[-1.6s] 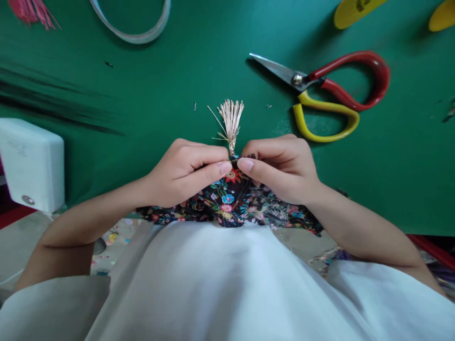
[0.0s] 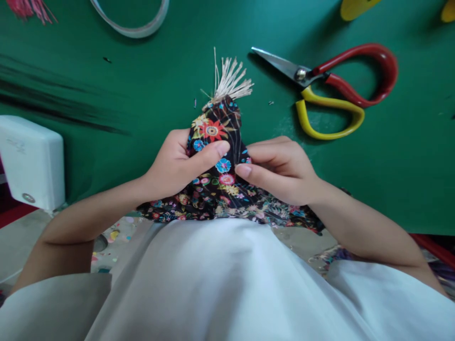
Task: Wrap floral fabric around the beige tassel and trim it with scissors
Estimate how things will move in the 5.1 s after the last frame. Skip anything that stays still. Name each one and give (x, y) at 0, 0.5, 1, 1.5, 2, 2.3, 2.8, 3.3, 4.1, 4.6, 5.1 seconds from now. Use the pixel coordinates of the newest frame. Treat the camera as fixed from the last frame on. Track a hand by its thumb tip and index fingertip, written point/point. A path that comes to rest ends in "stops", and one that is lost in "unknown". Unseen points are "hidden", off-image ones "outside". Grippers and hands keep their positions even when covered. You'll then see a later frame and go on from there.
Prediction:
black floral fabric piece: (219, 150) (218, 152) (214, 153) (214, 146) (210, 133) (209, 131) (204, 129) (203, 128) (205, 124) (199, 125) (201, 124)
beige tassel: (230, 81) (227, 85) (213, 98) (215, 94) (220, 86) hidden hidden hidden hidden hidden (196, 80)
left hand: (228, 147)/(203, 165) (235, 159)/(221, 169) (241, 186)/(227, 177) (239, 178)/(228, 169) (235, 170)/(236, 162) (236, 168)/(235, 159) (226, 163)/(226, 168) (224, 172)/(222, 170) (222, 158)/(226, 161) unknown
right hand: (231, 170)/(250, 183) (233, 164)/(263, 179) (233, 165)/(267, 178) (234, 160)/(265, 178) (236, 167)/(270, 181) (240, 160)/(271, 176) (236, 166)/(268, 178) (235, 170)/(267, 177) (227, 174)/(254, 182) (234, 171)/(240, 177) (235, 162)/(244, 179)

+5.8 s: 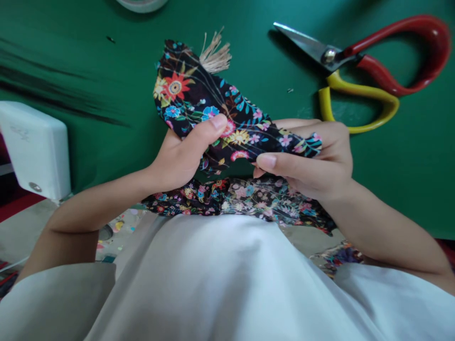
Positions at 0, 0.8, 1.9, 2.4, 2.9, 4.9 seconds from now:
black floral fabric piece: (217, 114) (217, 119) (210, 122) (209, 126) (210, 122) (232, 124)
beige tassel: (215, 55) (201, 66) (206, 61) hidden hidden (180, 64)
left hand: (222, 116)/(220, 122) (230, 132)/(226, 135) (237, 156)/(234, 154) (249, 167)/(240, 170) (250, 160)/(252, 159) (251, 163)/(259, 167)
right hand: (251, 160)/(262, 177) (256, 158)/(260, 178) (246, 165)/(267, 175) (254, 148)/(287, 170) (263, 160)/(291, 175) unknown

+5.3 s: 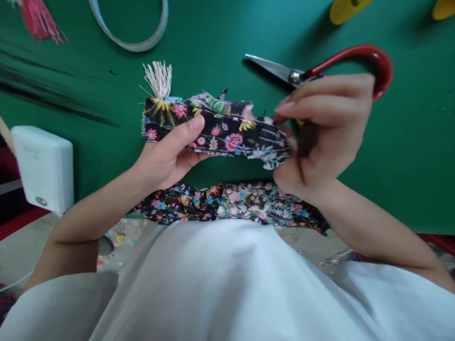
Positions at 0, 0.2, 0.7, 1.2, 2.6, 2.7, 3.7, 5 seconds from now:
black floral fabric piece: (217, 128) (218, 127) (210, 128) (207, 109) (172, 66) (175, 74) (193, 101) (199, 112)
beige tassel: (159, 81) (158, 80) (157, 83) (148, 68) hidden hidden (130, 65) (142, 58)
red and yellow scissors: (313, 75) (313, 75) (313, 75) (313, 75) (305, 167) (302, 168) (281, 176) (268, 172)
left hand: (204, 115)/(212, 116) (206, 114)/(215, 120) (213, 126)/(222, 125) (209, 114)/(215, 119) (179, 96)/(151, 35) (184, 100)/(160, 42) (203, 125)/(197, 82) (216, 136)/(209, 94)
right hand: (289, 125)/(273, 110) (291, 123)/(261, 125) (256, 160)/(253, 152) (245, 140)/(255, 157) (293, 193)/(304, 172) unknown

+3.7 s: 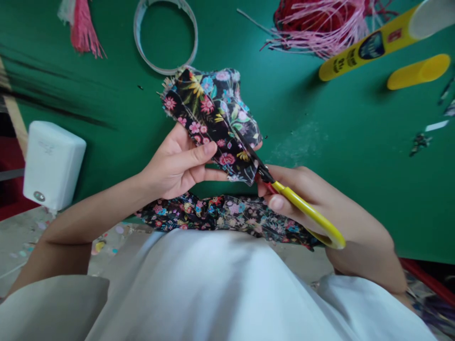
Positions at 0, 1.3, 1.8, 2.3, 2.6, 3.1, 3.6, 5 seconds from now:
black floral fabric piece: (213, 121) (217, 131) (220, 135) (218, 133) (217, 132) (218, 133) (218, 135) (224, 143)
beige tassel: (168, 87) (179, 84) (181, 88) (182, 84) (181, 85) (182, 86) (182, 87) (188, 96)
red and yellow scissors: (284, 192) (276, 189) (277, 191) (277, 189) (273, 188) (270, 185) (267, 185) (266, 183)
left hand: (222, 143)/(217, 106) (233, 153)/(225, 117) (233, 158)/(225, 117) (233, 155)/(225, 114) (233, 154)/(226, 111) (236, 154)/(234, 115) (231, 158)/(244, 118) (237, 166)/(258, 143)
right hand: (266, 199)/(266, 197) (258, 199)/(261, 198) (258, 203)/(262, 200) (257, 203)/(261, 199) (256, 200)/(260, 197) (257, 197)/(256, 198) (254, 196)/(253, 199) (256, 195)/(246, 198)

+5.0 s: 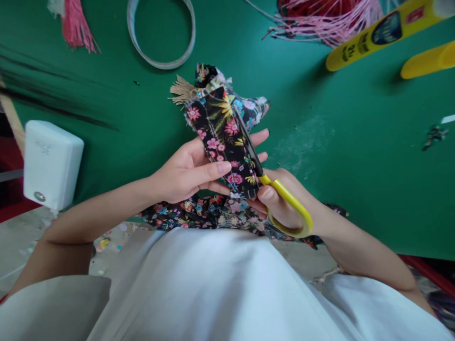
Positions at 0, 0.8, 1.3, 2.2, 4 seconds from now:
black floral fabric piece: (224, 140) (216, 144) (230, 160) (230, 165) (231, 176)
beige tassel: (185, 91) (204, 87) (209, 102) (212, 108) (173, 153)
red and yellow scissors: (269, 182) (269, 187) (271, 188) (269, 186) (325, 133)
left hand: (238, 164)/(260, 140) (215, 129)/(216, 120) (230, 146)/(226, 141) (225, 153)/(233, 143) (180, 95)/(209, 120)
right hand: (258, 195)/(247, 197) (263, 203)/(256, 198) (265, 203)/(250, 196) (265, 200)/(254, 197) (270, 154)/(271, 161)

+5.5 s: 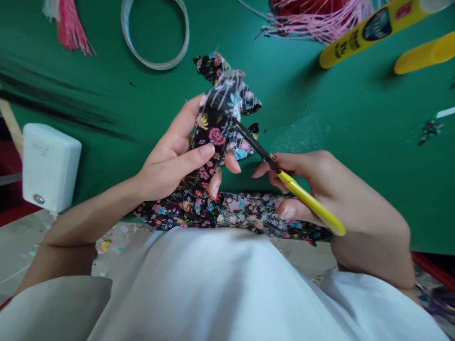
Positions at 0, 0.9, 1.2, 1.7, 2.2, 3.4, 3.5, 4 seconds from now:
black floral fabric piece: (213, 134) (220, 151) (218, 152) (218, 153) (220, 163) (216, 181) (218, 187) (226, 183)
red and yellow scissors: hidden (292, 182) (289, 179) (287, 176) (289, 181) (267, 130) (269, 127) (269, 127)
left hand: (219, 145)/(219, 98) (228, 156)/(238, 152) (226, 156)/(240, 149) (226, 157)/(247, 132) (233, 171)/(256, 151) (236, 161)/(227, 178) (241, 169)/(234, 186) (243, 184)/(229, 196)

